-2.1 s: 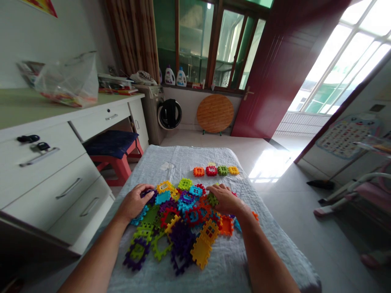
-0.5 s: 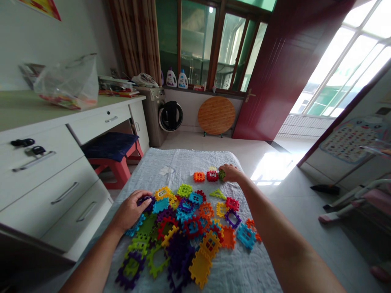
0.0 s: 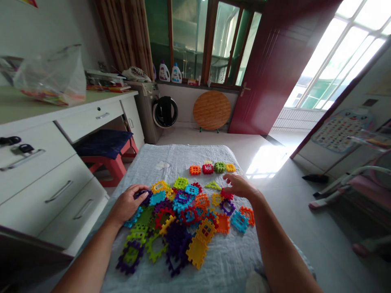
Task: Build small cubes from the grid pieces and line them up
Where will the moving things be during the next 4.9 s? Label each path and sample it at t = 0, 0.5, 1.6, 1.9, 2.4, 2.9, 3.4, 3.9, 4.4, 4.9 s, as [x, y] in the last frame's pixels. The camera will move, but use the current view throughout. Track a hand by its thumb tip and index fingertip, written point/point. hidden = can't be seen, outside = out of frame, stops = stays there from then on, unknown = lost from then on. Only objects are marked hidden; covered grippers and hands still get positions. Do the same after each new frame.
red window grid piece: [196, 188] [197, 186] [209, 194] [231, 181] [226, 192] [226, 188] [207, 164] [208, 168] stops
red square grid piece: [227, 195] [227, 195] [227, 195] [227, 195] [226, 196] [226, 191] [207, 166] [206, 170] hidden hidden
right hand: [225, 190]/[223, 180] [201, 193]/[193, 182] [207, 201]/[210, 192] [230, 190]/[227, 176] [228, 200]/[222, 184] [227, 196]/[223, 183] [209, 171]/[206, 163] [205, 175]/[201, 160] [203, 199]/[197, 196] [204, 201]/[201, 199]

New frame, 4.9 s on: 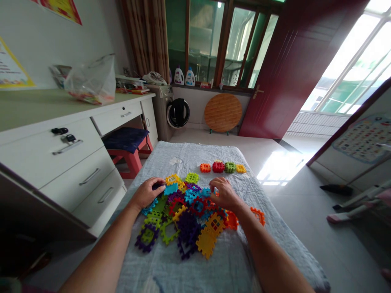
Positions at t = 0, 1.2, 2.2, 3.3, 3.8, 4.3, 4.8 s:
purple grid piece: [193, 188] [211, 186] hidden hidden hidden hidden hidden
light blue window grid piece: [206, 192] [206, 192] [210, 191] [214, 189] [212, 189] [216, 184] [212, 187]
right hand: [213, 195]/[211, 193] [216, 181]/[214, 178] [211, 192]/[204, 187] [214, 189]/[215, 186] [213, 192]/[210, 192] [220, 176]/[218, 176] [209, 192]/[212, 181]

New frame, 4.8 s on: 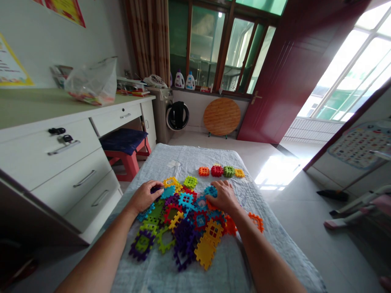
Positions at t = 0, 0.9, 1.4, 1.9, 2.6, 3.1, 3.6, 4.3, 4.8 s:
light blue window grid piece: [211, 191] [209, 192] [207, 184] [206, 185] [189, 171] stops
right hand: [208, 196]/[211, 185] [210, 198]/[207, 183] [206, 191]/[205, 175] [207, 193]/[207, 183] [191, 176]/[190, 168] [190, 177]/[189, 168] [191, 177]/[189, 168] [189, 181]/[190, 178] [197, 187]/[191, 185]

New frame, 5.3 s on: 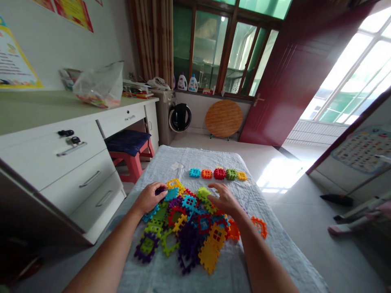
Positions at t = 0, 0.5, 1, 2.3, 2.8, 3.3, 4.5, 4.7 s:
green window grid piece: [204, 195] [205, 195] [218, 202] [216, 202] [216, 195] [216, 195] [230, 173] [231, 172]
right hand: [209, 196]/[208, 188] [207, 201]/[207, 197] [222, 187]/[217, 185] [222, 199]/[218, 198] [218, 195]/[218, 187] [216, 200]/[214, 188] [233, 178]/[230, 167] [234, 178]/[230, 165]

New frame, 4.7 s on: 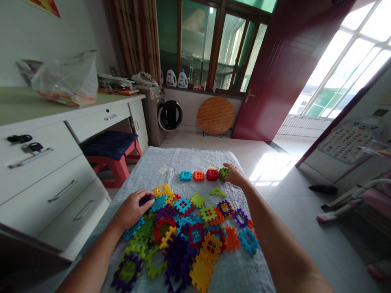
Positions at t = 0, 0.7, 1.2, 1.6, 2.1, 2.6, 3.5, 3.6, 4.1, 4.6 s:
lime green square piece: [197, 200] [197, 200] [198, 198] [198, 199] [198, 199] [198, 198] [181, 208] [181, 210] [182, 208] [184, 208]
left hand: [155, 200]/[155, 196] [154, 201]/[155, 197] [155, 201]/[155, 197] [155, 201]/[155, 197] [155, 201]/[155, 197] [154, 200]/[154, 196] [159, 199]/[161, 192] [171, 208]/[173, 196] [180, 217]/[184, 204] [181, 215]/[185, 204]
right hand: [227, 178]/[223, 165] [211, 226]/[203, 210] [199, 205]/[200, 190] [196, 206]/[198, 189] [196, 204]/[198, 185] [196, 206]/[199, 188] [185, 218]/[183, 194] [187, 216]/[184, 195] [186, 218]/[186, 194] [190, 215]/[188, 193]

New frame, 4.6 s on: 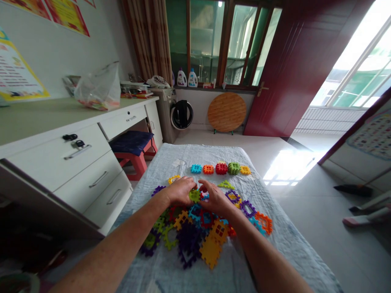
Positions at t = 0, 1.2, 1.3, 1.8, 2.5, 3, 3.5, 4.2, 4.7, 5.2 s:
lime green square piece: [194, 195] [186, 167] stops
light blue solid square piece: [173, 190] [173, 190] [173, 190] [173, 190] [175, 190] [175, 188] [192, 187] [202, 189] [203, 189] [208, 194]
left hand: [192, 202]/[196, 192] [181, 173]/[186, 167] unknown
right hand: [200, 202]/[198, 183] [226, 181]/[224, 172] [226, 181]/[223, 172] [225, 181]/[223, 173] [221, 184]/[217, 178] [221, 185]/[217, 180] [220, 186]/[216, 180] [219, 191]/[212, 184] [216, 195]/[208, 186] [213, 201]/[206, 187]

